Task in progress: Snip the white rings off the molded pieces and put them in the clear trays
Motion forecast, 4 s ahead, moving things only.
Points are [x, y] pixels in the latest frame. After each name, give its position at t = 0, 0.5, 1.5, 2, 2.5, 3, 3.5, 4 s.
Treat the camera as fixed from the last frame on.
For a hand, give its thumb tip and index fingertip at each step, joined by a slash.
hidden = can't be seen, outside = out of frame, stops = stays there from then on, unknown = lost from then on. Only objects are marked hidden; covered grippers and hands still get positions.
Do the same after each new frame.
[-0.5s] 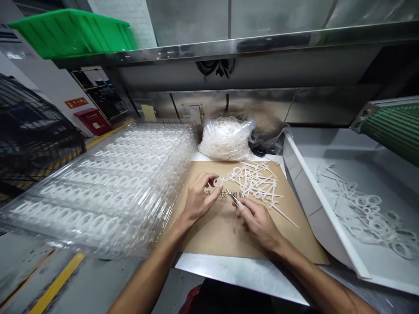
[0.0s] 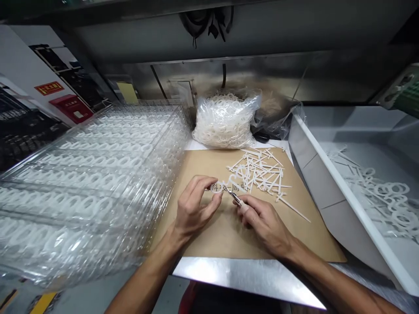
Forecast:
white-handled side cutters: [239, 201] [239, 203] [239, 202] [239, 203] [235, 208] [228, 226] [226, 226] [217, 231]
white molded piece with runner: [228, 184] [229, 185] [232, 189] [233, 190] [290, 201] stops
white plastic ring: hidden hidden hidden hidden [211, 191] [111, 130] [146, 108] hidden
left hand: [217, 190]/[219, 182] [219, 192]/[221, 184] [221, 194]/[224, 186] [222, 195]/[224, 187] [214, 199]/[219, 186] [115, 137]/[128, 125] [144, 114]/[154, 109] [228, 134]/[232, 132]
right hand: [241, 204]/[237, 212] [240, 205]/[238, 214] [241, 206]/[240, 216] [240, 207]/[238, 217] [237, 212]/[235, 221] [234, 230]/[225, 226] [232, 232]/[225, 228] [225, 242]/[224, 230]

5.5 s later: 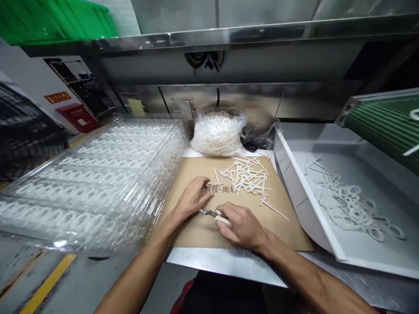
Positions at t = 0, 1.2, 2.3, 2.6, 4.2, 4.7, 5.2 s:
white-handled side cutters: [217, 215] [227, 197] [227, 199] [227, 198] [226, 203] [217, 213] [215, 215]
white plastic ring: hidden hidden hidden hidden [118, 249] [120, 121] [163, 124]
left hand: [213, 192]/[212, 184] [208, 187]/[209, 181] [211, 191]/[214, 185] [211, 191]/[214, 185] [114, 262]/[131, 228] [122, 121]/[132, 118] [169, 123]/[165, 123]
right hand: [219, 222]/[217, 217] [228, 199]/[228, 209] [228, 201]/[228, 211] [227, 201]/[227, 210] [228, 212]/[226, 203] [221, 218]/[216, 208] [220, 221]/[214, 210]

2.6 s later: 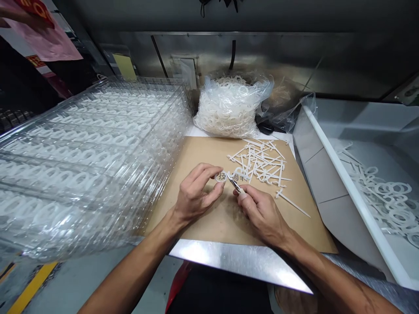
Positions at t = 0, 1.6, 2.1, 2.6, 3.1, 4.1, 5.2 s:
white-handled side cutters: [239, 189] [235, 193] [227, 206] [225, 209] [216, 212] hidden [230, 184]
white plastic ring: hidden hidden [89, 73] [159, 90] hidden hidden hidden
right hand: [240, 193]/[239, 203] [237, 203]/[235, 192] [232, 212]/[225, 201] [231, 217]/[224, 204] [223, 223]/[221, 209] [216, 229]/[225, 223] [226, 201]/[236, 187]

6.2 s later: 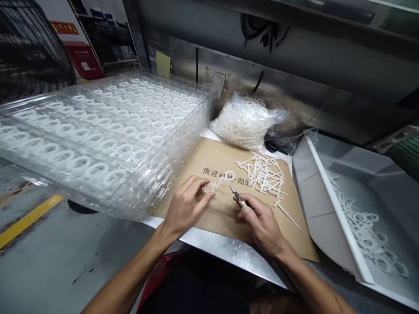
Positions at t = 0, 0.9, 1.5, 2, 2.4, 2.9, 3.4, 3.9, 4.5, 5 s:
white-handled side cutters: [240, 201] [232, 206] [232, 206] [231, 206] [231, 205] [232, 206] [231, 205] [231, 203] [235, 200] [235, 201]
white molded piece with runner: [220, 182] [227, 189] [228, 190] [229, 192] [231, 192] [232, 193] [232, 193] [273, 222] stops
white plastic ring: hidden hidden hidden hidden hidden hidden hidden [213, 194] [212, 193] [209, 223]
left hand: [211, 192]/[211, 184] [215, 198]/[215, 187] [215, 199]/[215, 187] [216, 201]/[217, 190] [216, 201]/[217, 190] [216, 202]/[218, 190] [216, 202]/[217, 190] [215, 199]/[216, 187] [212, 198]/[209, 185] [211, 228]/[210, 214]
right hand: [242, 205]/[233, 202] [234, 208]/[230, 215] [234, 209]/[230, 216] [234, 209]/[231, 217] [234, 209]/[232, 218] [234, 209]/[231, 217] [234, 210]/[231, 218] [233, 205]/[234, 220] [239, 205]/[231, 210] [239, 205]/[232, 213]

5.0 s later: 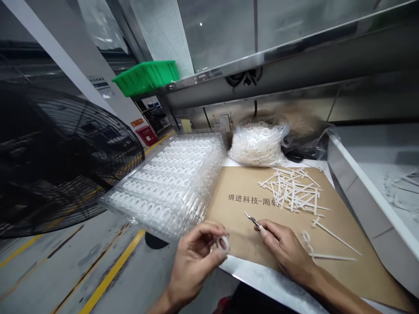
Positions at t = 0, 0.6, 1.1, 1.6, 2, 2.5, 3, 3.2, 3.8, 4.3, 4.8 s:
white-handled side cutters: [257, 224] [258, 224] [258, 233] [241, 254] [242, 260] [244, 247] [261, 215] [269, 210] [268, 214] stops
white molded piece with runner: [316, 253] [316, 253] [316, 253] [319, 256] [280, 208] [256, 210] [253, 191] [256, 192] [257, 198] stops
white plastic ring: [223, 243] [206, 132] hidden hidden hidden hidden hidden hidden hidden hidden hidden
left hand: [226, 248]/[222, 236] [208, 134]/[208, 132] [219, 132]/[221, 130] [305, 244]/[313, 249] [284, 214]/[276, 210] [251, 211]/[251, 206] [254, 195]/[251, 188] [251, 196]/[250, 189] [252, 202]/[249, 192] [251, 203]/[250, 194] [253, 205]/[252, 195]
right hand: [259, 227]/[257, 237] [261, 225]/[255, 234] [259, 234]/[253, 236] [247, 268]/[245, 246] [245, 274]/[248, 255] [251, 258]/[252, 249] [266, 220]/[260, 221] [270, 214]/[264, 217] [269, 215]/[264, 220] [269, 216]/[263, 220] [269, 217]/[265, 223]

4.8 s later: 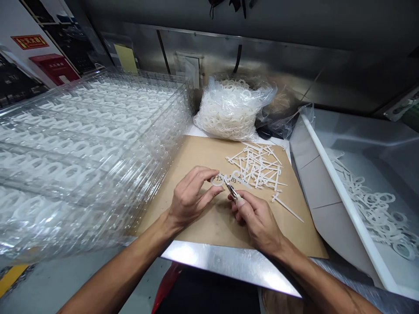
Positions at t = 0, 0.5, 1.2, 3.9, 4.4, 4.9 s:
white molded piece with runner: [227, 179] [227, 180] [262, 194] hidden hidden hidden
white plastic ring: hidden hidden [220, 181] [90, 65] [95, 69] hidden
left hand: [220, 186]/[221, 174] [220, 187]/[222, 176] [223, 188]/[222, 177] [100, 72]/[98, 67] [110, 81]/[107, 74] [77, 61]/[82, 42]
right hand: [237, 198]/[230, 204] [237, 197]/[229, 203] [243, 188]/[232, 200] unknown

